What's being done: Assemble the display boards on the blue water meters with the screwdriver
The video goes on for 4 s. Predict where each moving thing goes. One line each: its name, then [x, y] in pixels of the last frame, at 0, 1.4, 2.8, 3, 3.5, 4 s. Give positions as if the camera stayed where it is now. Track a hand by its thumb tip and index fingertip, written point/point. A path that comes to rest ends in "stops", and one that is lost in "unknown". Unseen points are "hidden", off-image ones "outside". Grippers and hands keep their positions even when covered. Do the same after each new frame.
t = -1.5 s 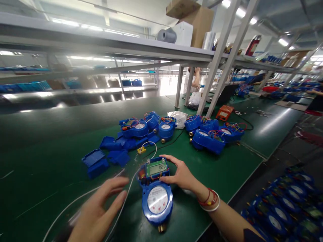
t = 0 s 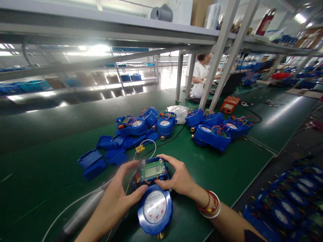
blue water meter with display: [154, 197] [156, 192] [160, 177] [160, 178] [159, 187] [152, 206]
left hand: [145, 183]/[138, 163] [151, 182]/[149, 160] [160, 175]/[155, 160] [159, 174]/[157, 160] [157, 184]/[156, 162] [151, 207]/[148, 171]
right hand: [157, 182]/[157, 157] [157, 185]/[156, 158] [163, 196]/[168, 164] [164, 202]/[169, 164] [163, 180]/[160, 159] [157, 210]/[152, 177]

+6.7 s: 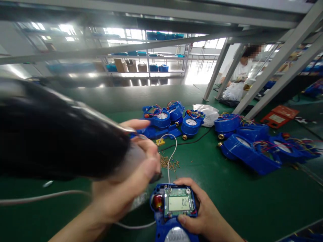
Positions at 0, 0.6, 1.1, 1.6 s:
grey electric screwdriver: [86, 145] [124, 142] [105, 153] [110, 156]
left hand: [159, 154]/[147, 130] [147, 146]/[139, 137] [153, 152]/[134, 125] [154, 160]/[137, 131]
right hand: [180, 222]/[176, 186] [183, 230]/[176, 185] [172, 179]/[171, 164] [180, 180]/[173, 171]

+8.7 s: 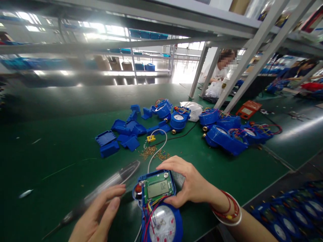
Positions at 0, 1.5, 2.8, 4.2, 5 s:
blue water meter with loose wires: [159, 208] [157, 228] [159, 224] [157, 227] [156, 228]
green display board in blue holder: [159, 187] [153, 174] [156, 171] [155, 175] [155, 176]
left hand: [114, 195]/[120, 188] [136, 191]/[141, 204] [142, 196]/[143, 209] [147, 199]/[144, 217] [145, 203]/[141, 221]
right hand: [164, 205]/[157, 172] [148, 188]/[149, 181] [151, 186]/[151, 180] [150, 188]/[151, 179] [149, 192]/[149, 183]

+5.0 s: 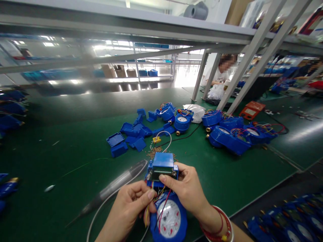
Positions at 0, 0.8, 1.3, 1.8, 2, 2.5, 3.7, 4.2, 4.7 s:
blue water meter with loose wires: [167, 207] [166, 207] [175, 208] [178, 206] [177, 206] [175, 207] [175, 204] [171, 207] [169, 210]
green display board in blue holder: [164, 167] [162, 170] [163, 169] [157, 169] [162, 167] [171, 170] [167, 183] [164, 183] [163, 181]
left hand: [156, 190]/[152, 206] [157, 191]/[154, 205] [152, 182]/[146, 153] [151, 183]/[152, 160] [152, 182]/[159, 169] [153, 182]/[168, 178] [152, 200]/[155, 187] [150, 192]/[156, 192] [153, 211]/[153, 199]
right hand: [160, 179]/[159, 172] [160, 180]/[159, 174] [160, 178]/[157, 170] [174, 167]/[169, 153] [167, 186]/[167, 152] [160, 184]/[162, 148] [171, 168]/[168, 171] [168, 166]/[167, 170] [171, 170]/[167, 172]

